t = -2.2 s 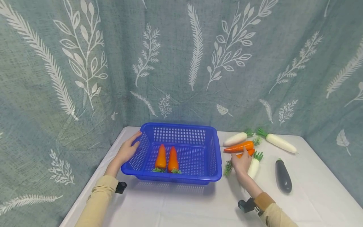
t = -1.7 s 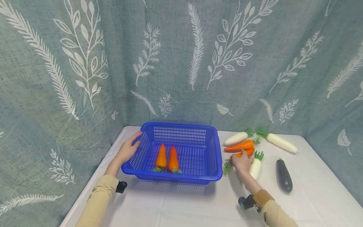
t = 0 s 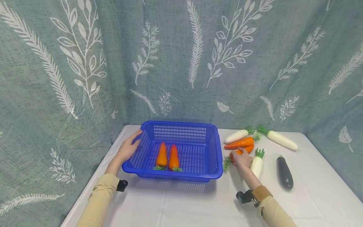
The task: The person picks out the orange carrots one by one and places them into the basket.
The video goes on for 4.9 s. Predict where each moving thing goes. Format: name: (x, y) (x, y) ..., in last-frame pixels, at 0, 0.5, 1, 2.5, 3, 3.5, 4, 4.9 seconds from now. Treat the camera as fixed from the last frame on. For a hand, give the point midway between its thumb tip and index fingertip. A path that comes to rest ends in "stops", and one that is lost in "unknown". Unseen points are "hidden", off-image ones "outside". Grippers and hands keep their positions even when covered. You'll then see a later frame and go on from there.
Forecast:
orange carrot with green leaves: (242, 151) (242, 151) (243, 152) (244, 148) (247, 142) (247, 140) (240, 138) (223, 134)
right hand: (228, 150) (228, 150) (229, 150) (232, 146) (235, 139) (237, 137) (231, 136) (217, 132)

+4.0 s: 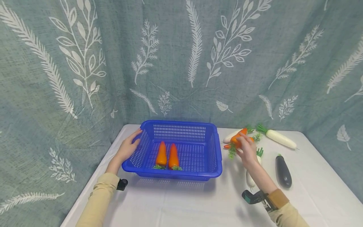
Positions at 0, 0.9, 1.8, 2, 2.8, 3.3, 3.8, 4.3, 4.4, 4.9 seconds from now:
orange carrot with green leaves: (239, 137) (223, 133) (204, 134) (201, 136) (189, 139) (186, 140) (186, 148) (183, 153) stops
right hand: (230, 135) (216, 132) (197, 133) (194, 134) (182, 136) (178, 138) (176, 146) (173, 152) (173, 152) (176, 155)

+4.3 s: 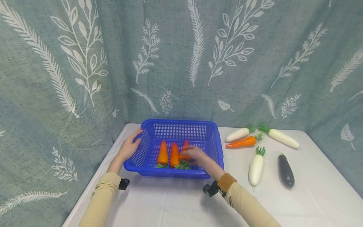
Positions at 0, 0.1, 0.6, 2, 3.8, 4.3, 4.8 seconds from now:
right hand: (175, 151) (175, 152) (178, 154) (174, 159) (174, 156) (174, 154) (177, 155)

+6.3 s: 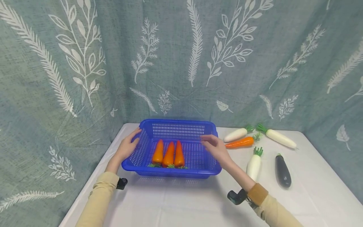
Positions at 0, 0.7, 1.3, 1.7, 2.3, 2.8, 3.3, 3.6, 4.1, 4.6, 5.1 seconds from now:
right hand: (194, 139) (215, 136) (230, 141) (231, 142) (233, 141) (232, 139) (232, 140) (232, 141) (231, 143) stops

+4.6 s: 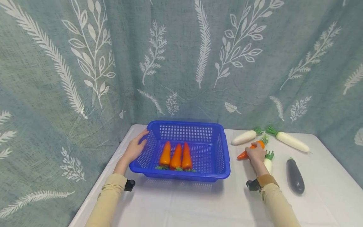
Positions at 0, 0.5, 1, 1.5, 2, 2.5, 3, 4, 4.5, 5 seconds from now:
orange carrot with green leaves: (251, 150) (252, 150) (251, 149) (253, 146) (254, 144) (255, 140) (253, 139) (235, 139) (225, 138) (215, 139)
right hand: (241, 147) (241, 146) (241, 146) (243, 143) (243, 140) (244, 136) (242, 135) (225, 135) (216, 134) (206, 135)

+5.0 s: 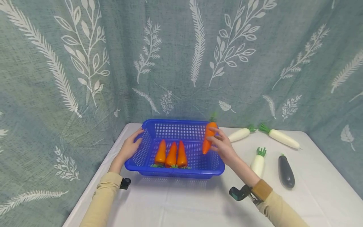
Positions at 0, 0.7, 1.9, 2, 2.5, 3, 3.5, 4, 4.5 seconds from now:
orange carrot with green leaves: (209, 137) (200, 140) (193, 154) stops
right hand: (201, 133) (191, 136) (183, 150) (183, 151) (182, 154) (183, 156) (183, 156) stops

